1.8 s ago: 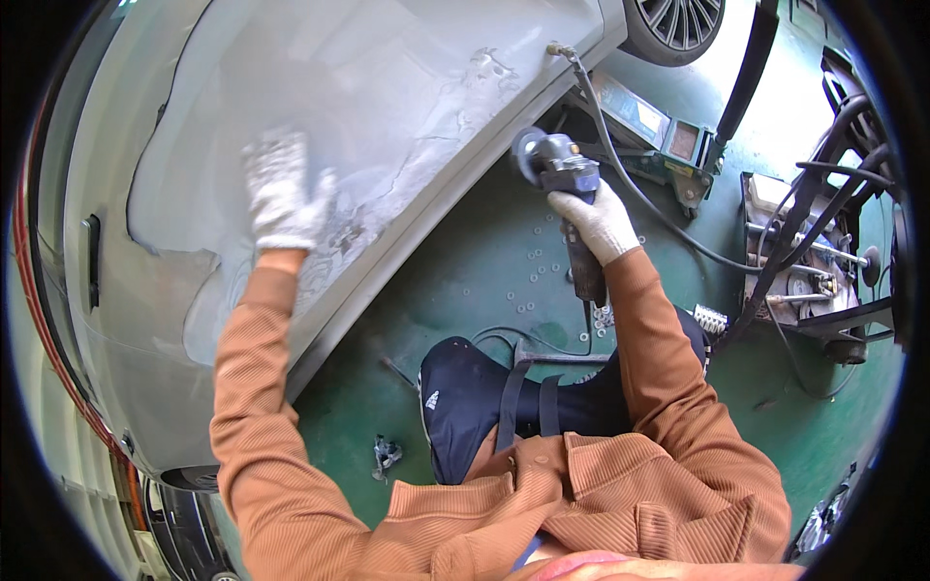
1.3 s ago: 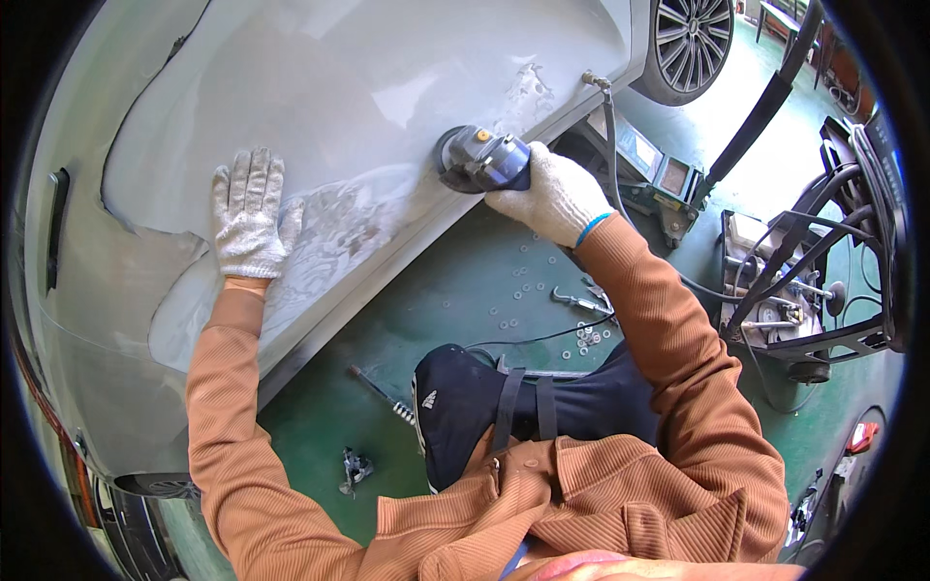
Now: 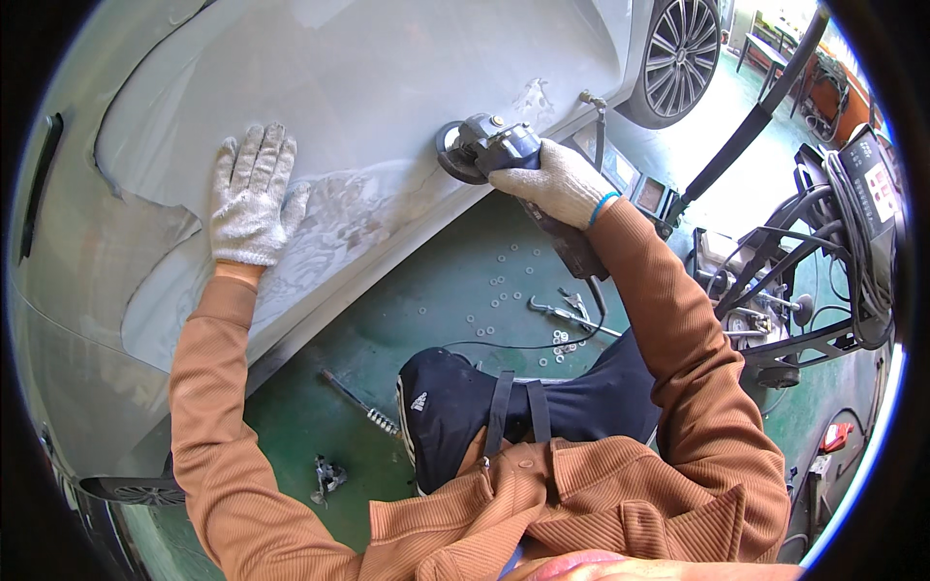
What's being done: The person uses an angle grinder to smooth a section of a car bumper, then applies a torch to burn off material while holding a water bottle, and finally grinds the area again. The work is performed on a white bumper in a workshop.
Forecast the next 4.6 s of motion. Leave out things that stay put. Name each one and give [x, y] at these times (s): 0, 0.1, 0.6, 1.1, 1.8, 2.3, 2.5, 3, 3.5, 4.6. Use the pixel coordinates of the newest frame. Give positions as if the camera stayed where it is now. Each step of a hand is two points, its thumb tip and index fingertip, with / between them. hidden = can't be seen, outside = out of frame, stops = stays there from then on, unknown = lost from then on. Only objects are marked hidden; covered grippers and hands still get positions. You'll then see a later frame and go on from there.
blue and black angle grinder: [520, 168] [518, 182] [588, 230] [587, 247] [513, 177] [510, 159] [509, 163] [519, 173] [531, 181] [608, 244]
left hand: [297, 187]/[288, 138] [298, 188]/[289, 139] [335, 164]/[309, 105] [455, 183]/[441, 125] [299, 282]/[286, 235] [302, 280]/[291, 233] [298, 279]/[287, 231] [299, 279]/[286, 233] [297, 277]/[286, 233] [562, 138]/[563, 89]
right hand: [496, 182]/[519, 174] [495, 192]/[513, 178] [585, 214]/[576, 221] [580, 230]/[575, 239] [508, 206]/[538, 174] [508, 198]/[539, 163] [504, 197]/[534, 159] [516, 198]/[541, 172] [522, 200]/[536, 180] [612, 221]/[600, 231]

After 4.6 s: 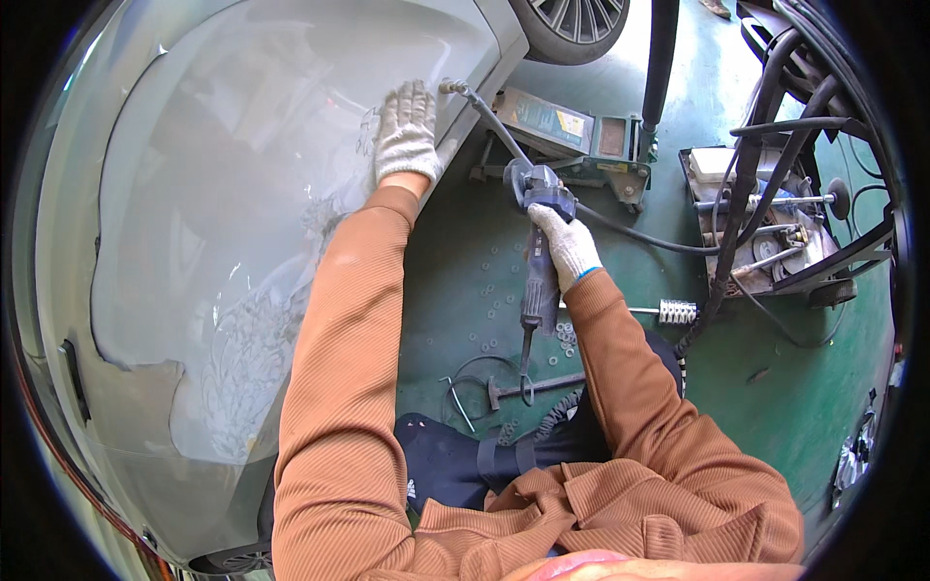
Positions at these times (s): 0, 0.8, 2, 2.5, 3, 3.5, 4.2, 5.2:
blue and black angle grinder: [543, 232] [456, 144] [462, 143] [455, 131] [438, 132] [418, 177] [427, 129] [361, 245]
left hand: [454, 138]/[428, 89] [292, 337]/[260, 306] [292, 330]/[262, 299] [293, 333]/[264, 301] [295, 329]/[266, 298] [291, 330]/[262, 299] [291, 326]/[263, 294] [461, 359]/[442, 340]
right hand: [534, 207]/[533, 219] [429, 135]/[437, 134] [433, 124]/[448, 135] [430, 99]/[443, 119] [398, 124]/[426, 131] [395, 194]/[420, 176] [399, 158]/[411, 126] [359, 277]/[385, 226]

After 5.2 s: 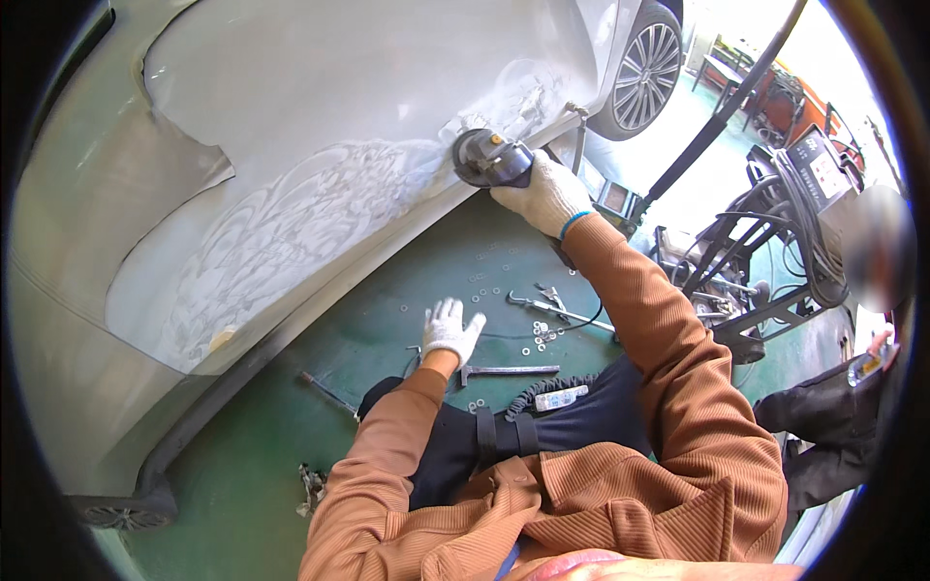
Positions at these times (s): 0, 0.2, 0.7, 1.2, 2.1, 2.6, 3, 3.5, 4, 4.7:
blue and black angle grinder: [509, 168] [516, 156] [532, 158] [544, 160] [543, 159] [526, 186] [512, 194] [549, 232] [575, 235] [555, 253]
left hand: [482, 316]/[457, 299] [492, 329]/[469, 319] [501, 335]/[482, 326] [509, 341]/[491, 329] [518, 337]/[498, 327] [506, 333]/[487, 325] [443, 308]/[435, 288] [412, 46]/outside [470, 57]/[471, 7] [376, 198]/[341, 145]
right hand: [499, 190]/[531, 167] [503, 178]/[535, 162] [503, 162]/[526, 158] [516, 156]/[537, 146] [517, 161]/[542, 140] [502, 190]/[523, 186] [488, 202]/[509, 197] [540, 228]/[540, 222] [568, 230]/[565, 233] [545, 252]/[546, 245]

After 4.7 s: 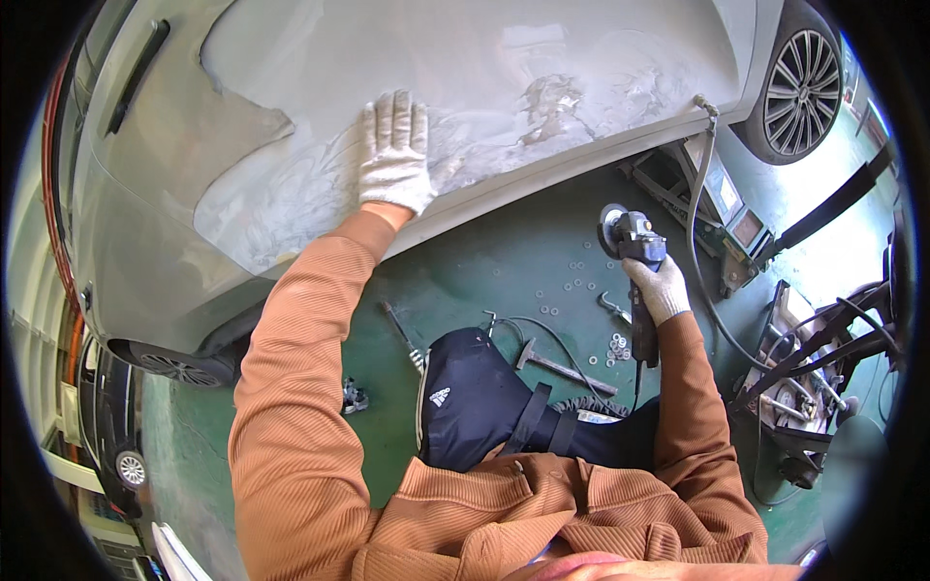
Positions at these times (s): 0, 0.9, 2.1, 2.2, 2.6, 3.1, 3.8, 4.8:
blue and black angle grinder: [641, 267] [613, 270] [606, 288] [597, 287] [533, 255] [484, 190] [473, 173] [497, 286]
left hand: [450, 161]/[416, 106] [363, 34]/outside [600, 360]/[594, 296] [595, 359]/[589, 295] [585, 346]/[572, 291] [551, 294]/[554, 236] [551, 275]/[538, 216] [516, 301]/[490, 294]
right hand: [627, 263]/[637, 255] [596, 265]/[605, 261] [605, 262]/[606, 273] [597, 263]/[598, 274] [527, 278]/[551, 240] [484, 228]/[515, 186] [470, 211]/[509, 177] [610, 273]/[623, 273]

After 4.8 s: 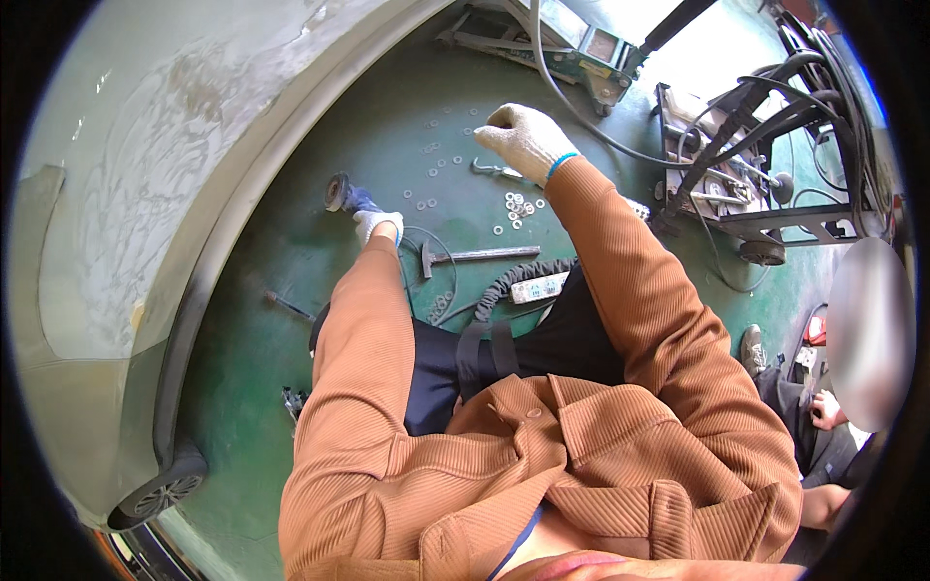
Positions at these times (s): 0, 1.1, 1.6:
left hand: [392, 213]/[363, 221] [264, 266]/[298, 273] [128, 332]/[182, 345]
right hand: [477, 128]/[492, 123] [323, 241]/[337, 236] [160, 287]/[198, 290]

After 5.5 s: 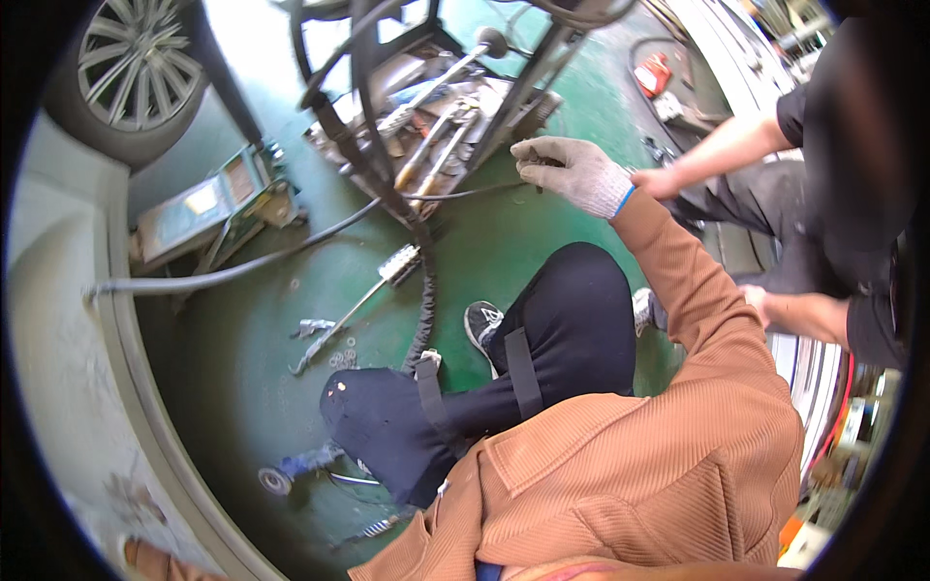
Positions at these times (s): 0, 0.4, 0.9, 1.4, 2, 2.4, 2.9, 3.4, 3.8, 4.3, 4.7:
small thin electrode rod: [541, 160] [302, 298] [283, 304] [293, 283] [293, 282] [293, 281] [291, 287] [284, 295] [281, 300] hidden hidden
right hand: [528, 176]/[519, 158] [300, 316]/[285, 288] unknown

